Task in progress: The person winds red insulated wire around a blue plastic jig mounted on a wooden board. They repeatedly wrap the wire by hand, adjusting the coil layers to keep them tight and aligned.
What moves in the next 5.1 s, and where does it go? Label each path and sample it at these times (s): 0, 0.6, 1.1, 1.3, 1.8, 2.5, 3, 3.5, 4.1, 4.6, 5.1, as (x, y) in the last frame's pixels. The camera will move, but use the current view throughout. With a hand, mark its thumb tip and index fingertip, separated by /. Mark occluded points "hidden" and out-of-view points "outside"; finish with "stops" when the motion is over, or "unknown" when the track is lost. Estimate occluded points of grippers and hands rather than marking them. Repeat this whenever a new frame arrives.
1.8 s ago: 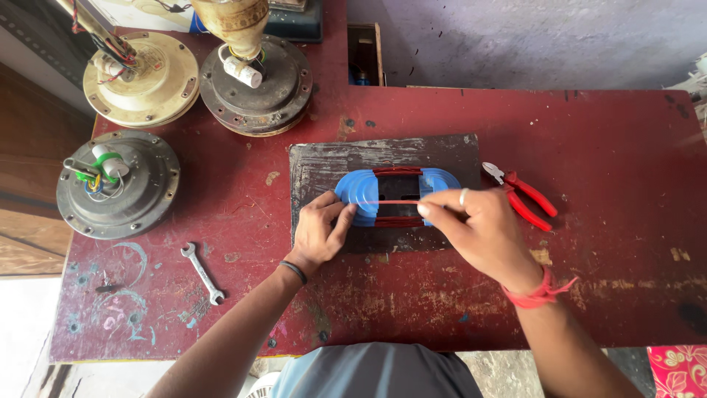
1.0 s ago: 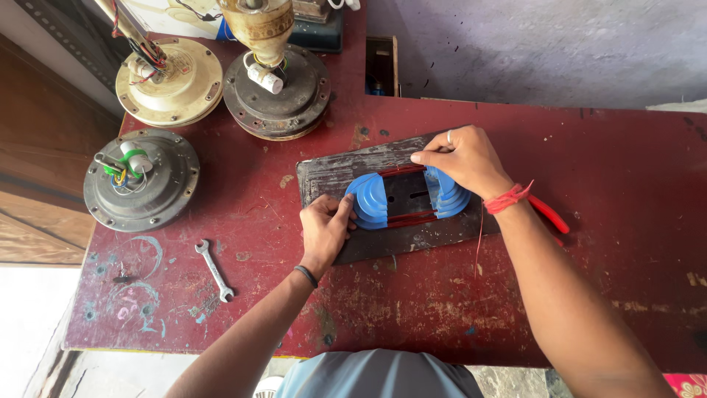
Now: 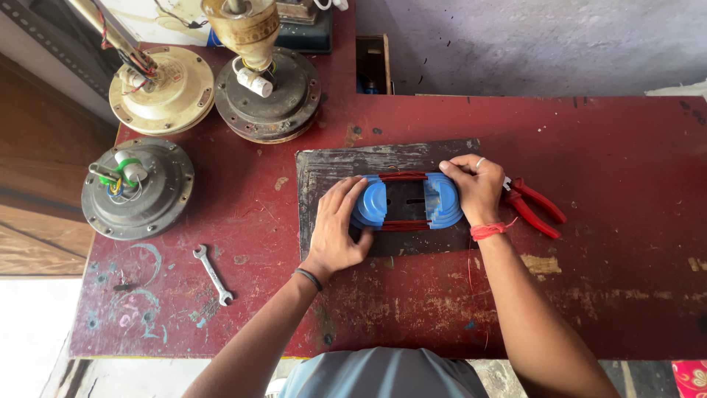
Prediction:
left hand: (368, 233)/(362, 181) (386, 230)/(364, 179) (385, 228)/(363, 179) (381, 230)/(363, 176) (346, 234)/(350, 213) (376, 257)/(366, 252) (378, 239)/(369, 239) (368, 227)/(366, 236) (350, 214)/(356, 234) (342, 202)/(348, 223) (346, 190)/(342, 217)
right hand: (445, 164)/(447, 163) (468, 204)/(467, 193) (443, 230)/(452, 214) (416, 241)/(426, 224) (359, 270)/(379, 234) (389, 265)/(380, 253) (468, 232)/(461, 233) (369, 155)/(375, 150) (391, 161)/(408, 157) (433, 139)/(421, 150) (430, 169)/(435, 168)

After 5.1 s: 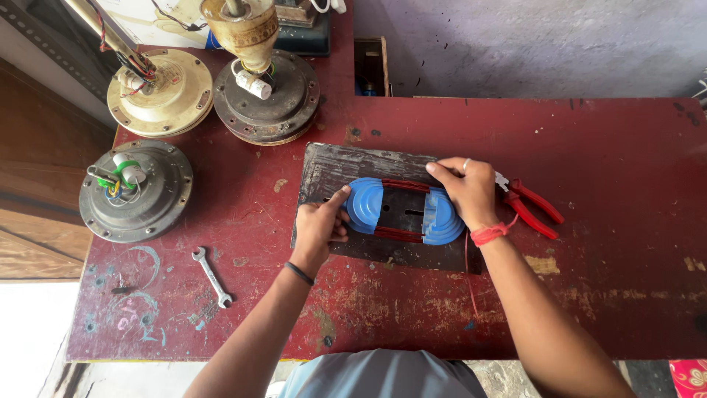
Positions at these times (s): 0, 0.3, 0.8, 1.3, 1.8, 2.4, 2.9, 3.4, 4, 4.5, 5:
left hand: (346, 188)/(342, 216) (348, 191)/(342, 207) (348, 193)/(324, 197) (381, 236)/(360, 182) (379, 230)/(367, 176) (370, 229)/(366, 176) (340, 218)/(336, 213) (356, 224)/(338, 213) (353, 241)/(339, 211) (343, 242)/(353, 236) (358, 239)/(350, 236)
right hand: (430, 167)/(435, 165) (439, 180)/(443, 179) (457, 189)/(458, 194) (455, 182)/(459, 189) (461, 184)/(464, 187) (446, 234)/(450, 217) (393, 249)/(414, 222) (341, 272)/(370, 229) (324, 309)/(339, 252) (377, 277)/(369, 274) (444, 224)/(435, 232)

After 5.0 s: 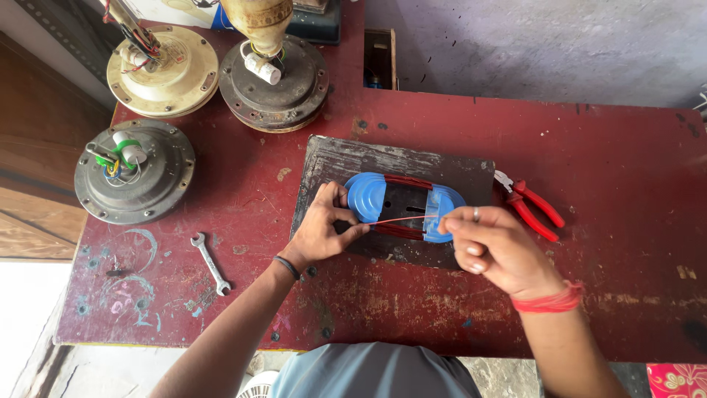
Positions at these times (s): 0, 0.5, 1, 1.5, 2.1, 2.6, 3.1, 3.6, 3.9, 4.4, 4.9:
left hand: (365, 233)/(357, 230) (355, 216)/(355, 221) (347, 195)/(341, 202) (346, 197)/(345, 181) (383, 230)/(367, 171) (383, 229)/(370, 169) (380, 233)/(368, 171) (382, 231)/(371, 169) (385, 229)/(371, 168) (385, 228)/(370, 167) (375, 224)/(369, 168)
right hand: (457, 223)/(447, 230) (404, 167)/(402, 163) (407, 161)/(413, 161) (438, 176)/(438, 173) (462, 176)/(461, 171) (463, 180)/(461, 176) (472, 193)/(465, 183) (465, 218)/(470, 205) (463, 221)/(465, 208) (446, 230)/(453, 217) (402, 245)/(414, 223)

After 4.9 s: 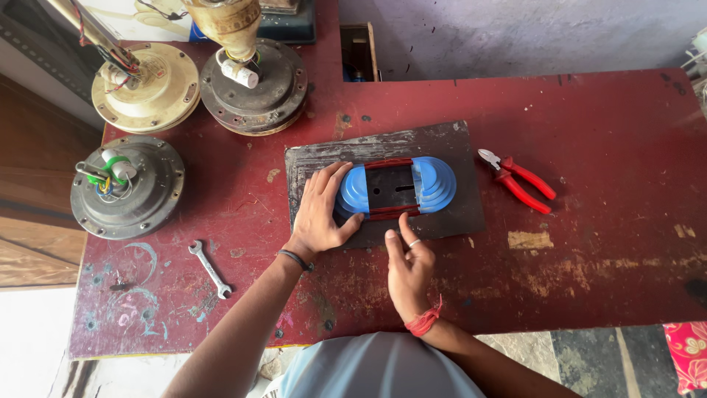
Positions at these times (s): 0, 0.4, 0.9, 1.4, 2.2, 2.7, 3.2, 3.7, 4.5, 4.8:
left hand: (360, 217)/(348, 162) (344, 239)/(358, 222) (371, 244)/(374, 228) (359, 227)/(350, 230) (337, 216)/(330, 204) (332, 198)/(319, 191) (352, 222)/(349, 171) (376, 217)/(352, 168) (376, 212)/(360, 166) (337, 173)/(352, 168)
right hand: (390, 235)/(400, 213) (356, 252)/(372, 218) (346, 272)/(349, 240) (401, 256)/(397, 263) (382, 173)/(383, 168) (382, 144)/(392, 139) (431, 159)/(431, 156) (453, 164)/(453, 162) (447, 158)/(446, 158) (441, 156)/(442, 157)

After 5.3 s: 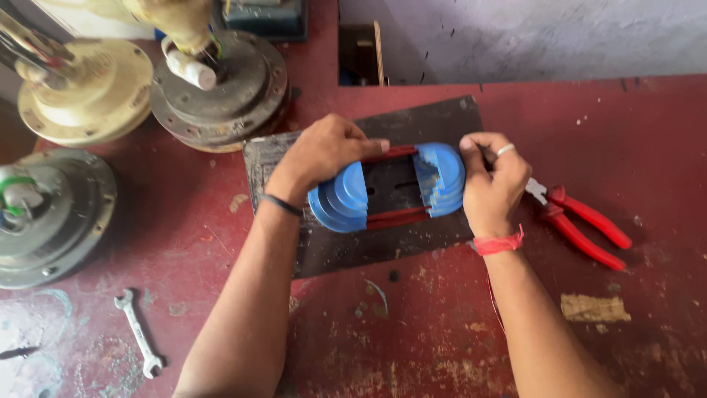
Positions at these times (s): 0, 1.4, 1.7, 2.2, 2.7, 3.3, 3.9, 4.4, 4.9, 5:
blue plastic winding jig on a dark wooden board: (387, 188) (390, 181) (390, 181) (390, 185) (391, 182) (390, 184) (389, 186) (390, 182) (387, 175) (390, 174)
left hand: (385, 147)/(365, 153) (379, 151)/(386, 133) (392, 149)/(391, 126) (391, 151)/(392, 133) (381, 154)/(382, 135) (389, 151)/(399, 125) (385, 120)/(380, 119) (342, 80)/(341, 84) (337, 78)/(337, 84) (334, 79)/(336, 85)
right hand: (467, 140)/(468, 142) (476, 131)/(475, 133) (475, 132)/(474, 133) (473, 135)/(473, 134) (474, 133)/(473, 132) (473, 135)/(472, 134) (474, 141)/(473, 141) (477, 137)/(478, 137) (475, 132)/(475, 135) (476, 121)/(478, 124)

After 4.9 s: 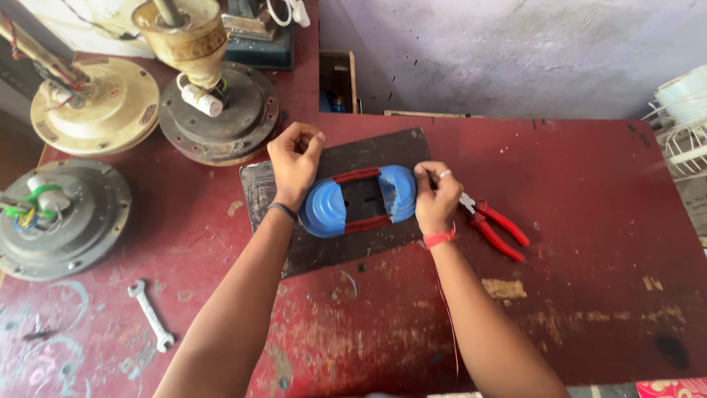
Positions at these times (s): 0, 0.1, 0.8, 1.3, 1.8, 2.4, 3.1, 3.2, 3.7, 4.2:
left hand: (319, 135)/(319, 139) (317, 137)/(318, 141) (336, 232)/(317, 168) (309, 234)/(317, 222) (347, 263)/(358, 246) (338, 244)/(331, 246) (332, 243)/(334, 248) (330, 236)/(314, 250) (347, 240)/(336, 248) (322, 215)/(329, 228)
right hand: (419, 167)/(420, 169) (419, 160)/(421, 162) (423, 186)/(422, 185) (365, 258)/(385, 228) (330, 290)/(348, 265) (341, 299)/(345, 260) (362, 280)/(355, 266) (355, 284)/(347, 264) (389, 249)/(378, 262) (372, 174)/(373, 173)

